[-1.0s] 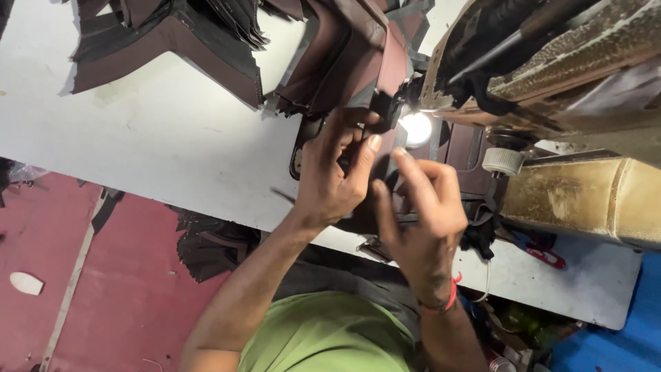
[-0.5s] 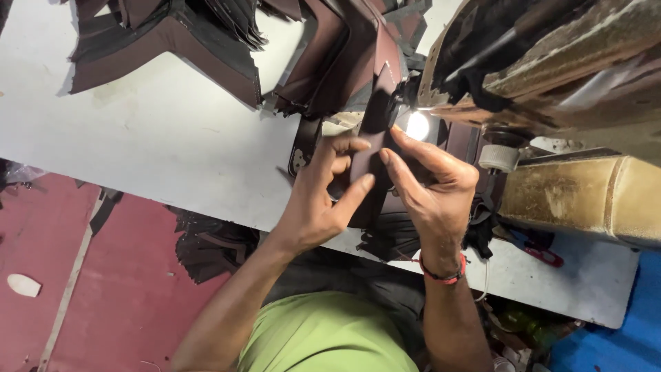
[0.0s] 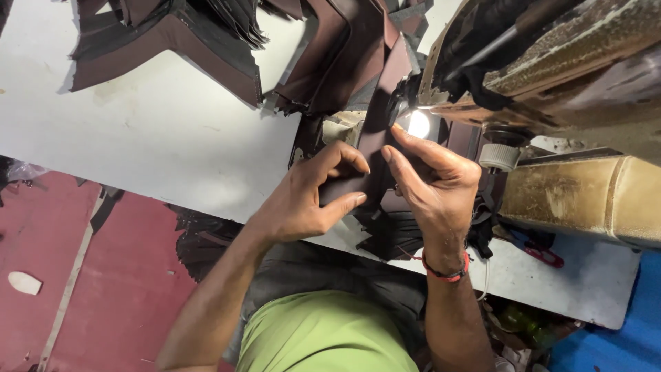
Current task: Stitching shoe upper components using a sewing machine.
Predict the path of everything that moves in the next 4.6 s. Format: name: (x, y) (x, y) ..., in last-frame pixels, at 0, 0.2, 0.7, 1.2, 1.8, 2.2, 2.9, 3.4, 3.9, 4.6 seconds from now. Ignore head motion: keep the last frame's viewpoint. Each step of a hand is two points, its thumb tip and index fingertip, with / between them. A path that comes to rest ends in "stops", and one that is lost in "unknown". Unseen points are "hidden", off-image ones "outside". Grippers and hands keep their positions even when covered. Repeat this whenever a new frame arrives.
brown V-shaped shoe upper piece with grey edging: (374, 150) (377, 141) (380, 131) (383, 110) (384, 91) (379, 108) (382, 106) (379, 101) (378, 117) (379, 107)
left hand: (361, 200)/(361, 166) (357, 188)/(361, 159) (366, 163)/(365, 136) (374, 136)/(376, 106) (362, 120)/(374, 86) (379, 126)/(368, 109) (380, 124)/(382, 108) (381, 114)/(378, 102) (376, 139)/(368, 117) (358, 184)/(347, 155)
right hand: (387, 154)/(396, 127) (373, 177)/(389, 140) (379, 200)/(384, 185) (392, 165)/(390, 147) (419, 158)/(421, 133) (659, 290)/(657, 295) (614, 256)/outside (429, 173)/(438, 149) (389, 147)/(399, 123) (452, 134)/(457, 133)

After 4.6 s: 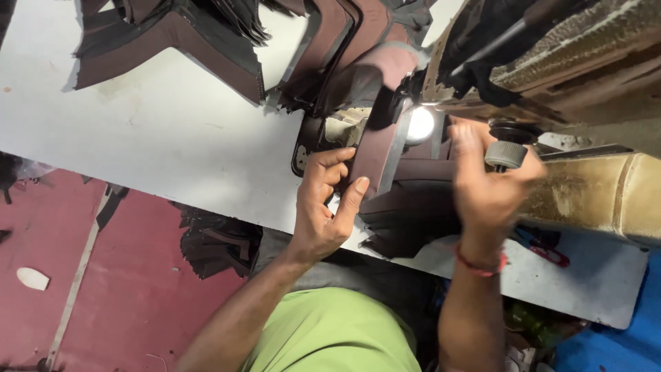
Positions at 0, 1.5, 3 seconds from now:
brown V-shaped shoe upper piece with grey edging: (384, 105) (393, 73) (387, 75)
brown V-shaped shoe upper piece: (439, 170) (439, 170) (550, 217)
left hand: (363, 184)/(351, 154) (379, 127)/(372, 109) (432, 254)/(475, 238)
right hand: (458, 132)/(463, 131) (492, 135)/(514, 128) (542, 209)/(551, 186)

